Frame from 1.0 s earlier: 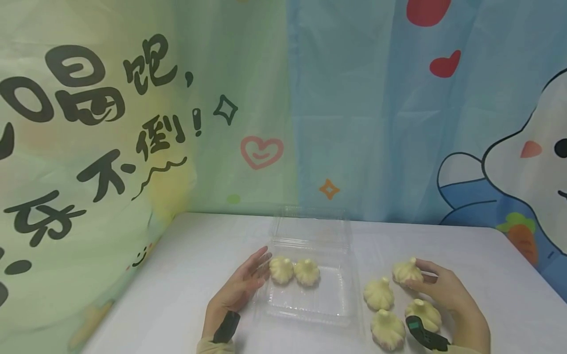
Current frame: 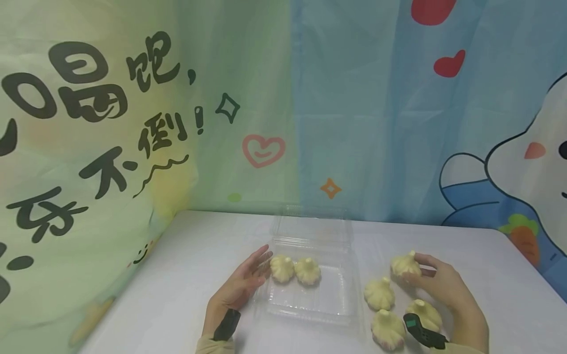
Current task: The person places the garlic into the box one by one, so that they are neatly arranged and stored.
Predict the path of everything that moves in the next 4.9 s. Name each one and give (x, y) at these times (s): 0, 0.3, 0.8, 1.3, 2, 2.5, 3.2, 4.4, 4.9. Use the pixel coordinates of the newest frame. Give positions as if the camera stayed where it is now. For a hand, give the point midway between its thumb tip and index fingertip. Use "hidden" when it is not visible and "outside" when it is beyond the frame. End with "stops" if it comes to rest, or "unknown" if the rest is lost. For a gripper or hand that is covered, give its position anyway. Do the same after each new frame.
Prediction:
pale garlic bulb: (405, 266) (403, 260) (395, 250) (375, 247) (347, 253) (338, 258) (334, 260) (333, 267) (334, 272)
right hand: (412, 260) (409, 254) (400, 245) (379, 240) (353, 248) (343, 253) (339, 255) (337, 264) (339, 266)

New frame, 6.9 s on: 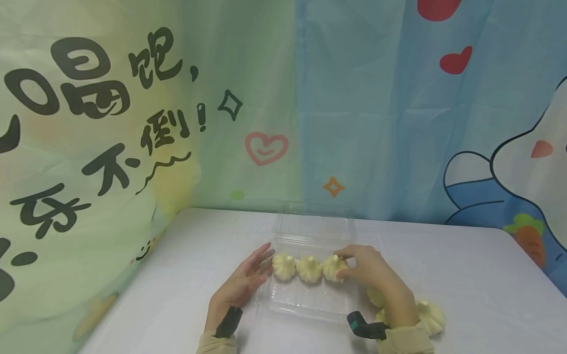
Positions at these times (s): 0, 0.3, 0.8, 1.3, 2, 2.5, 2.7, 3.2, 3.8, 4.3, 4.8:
right hand: (341, 261) (341, 261) (340, 265) (339, 265) (339, 265) (339, 263) (336, 263) (338, 257) (368, 250) (402, 258) (429, 292)

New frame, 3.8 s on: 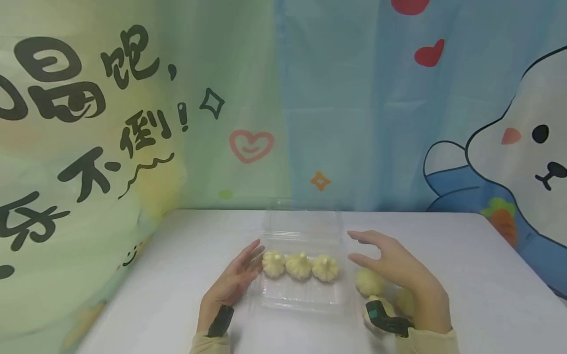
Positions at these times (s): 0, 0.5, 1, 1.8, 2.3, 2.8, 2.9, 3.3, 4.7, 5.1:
pale garlic bulb: (408, 300) (408, 300) (408, 300) (410, 298) (409, 294) (409, 288) (409, 286) (407, 284) (407, 279) (407, 276)
right hand: (354, 241) (385, 247) (412, 277) (412, 293) (407, 288) (408, 283) (408, 280) (407, 276) (407, 272) (408, 269)

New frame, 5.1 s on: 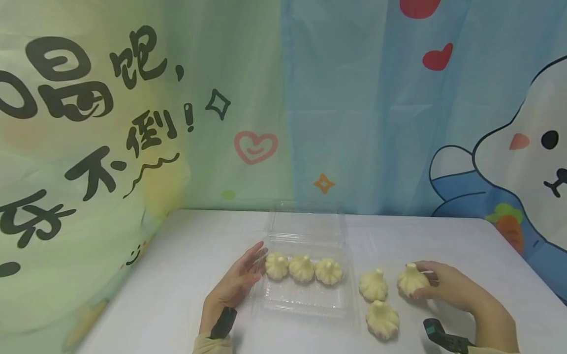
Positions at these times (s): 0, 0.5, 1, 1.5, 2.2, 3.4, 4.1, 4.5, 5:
pale garlic bulb: (413, 281) (415, 277) (412, 272) (401, 267) (377, 266) (338, 280) (331, 285) (326, 290) (324, 291)
right hand: (413, 275) (415, 270) (412, 267) (398, 264) (375, 263) (340, 275) (336, 280) (330, 285) (329, 287)

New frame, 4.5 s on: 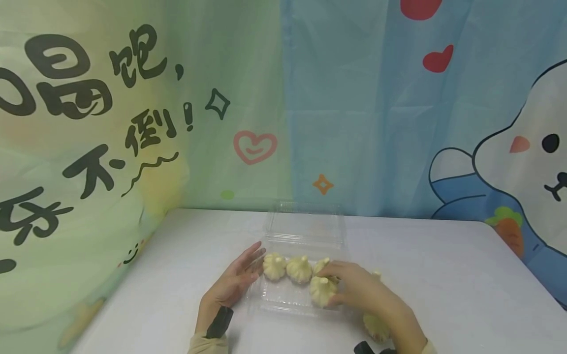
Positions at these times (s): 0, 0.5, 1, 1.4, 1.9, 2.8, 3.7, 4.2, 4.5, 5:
right hand: (328, 287) (327, 288) (326, 290) (327, 291) (328, 291) (330, 290) (333, 288) (334, 278) (353, 264) (381, 265)

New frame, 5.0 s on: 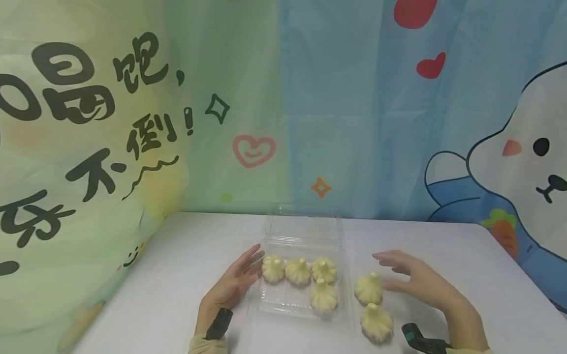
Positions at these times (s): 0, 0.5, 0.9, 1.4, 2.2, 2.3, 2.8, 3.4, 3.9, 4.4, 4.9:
pale garlic bulb: (369, 289) (369, 289) (366, 288) (366, 286) (364, 284) (364, 284) (361, 276) (360, 271) (352, 268) (333, 268) (317, 271)
right hand: (378, 266) (376, 277) (374, 281) (373, 282) (373, 281) (373, 280) (371, 273) (370, 268) (362, 266) (344, 265) (326, 270)

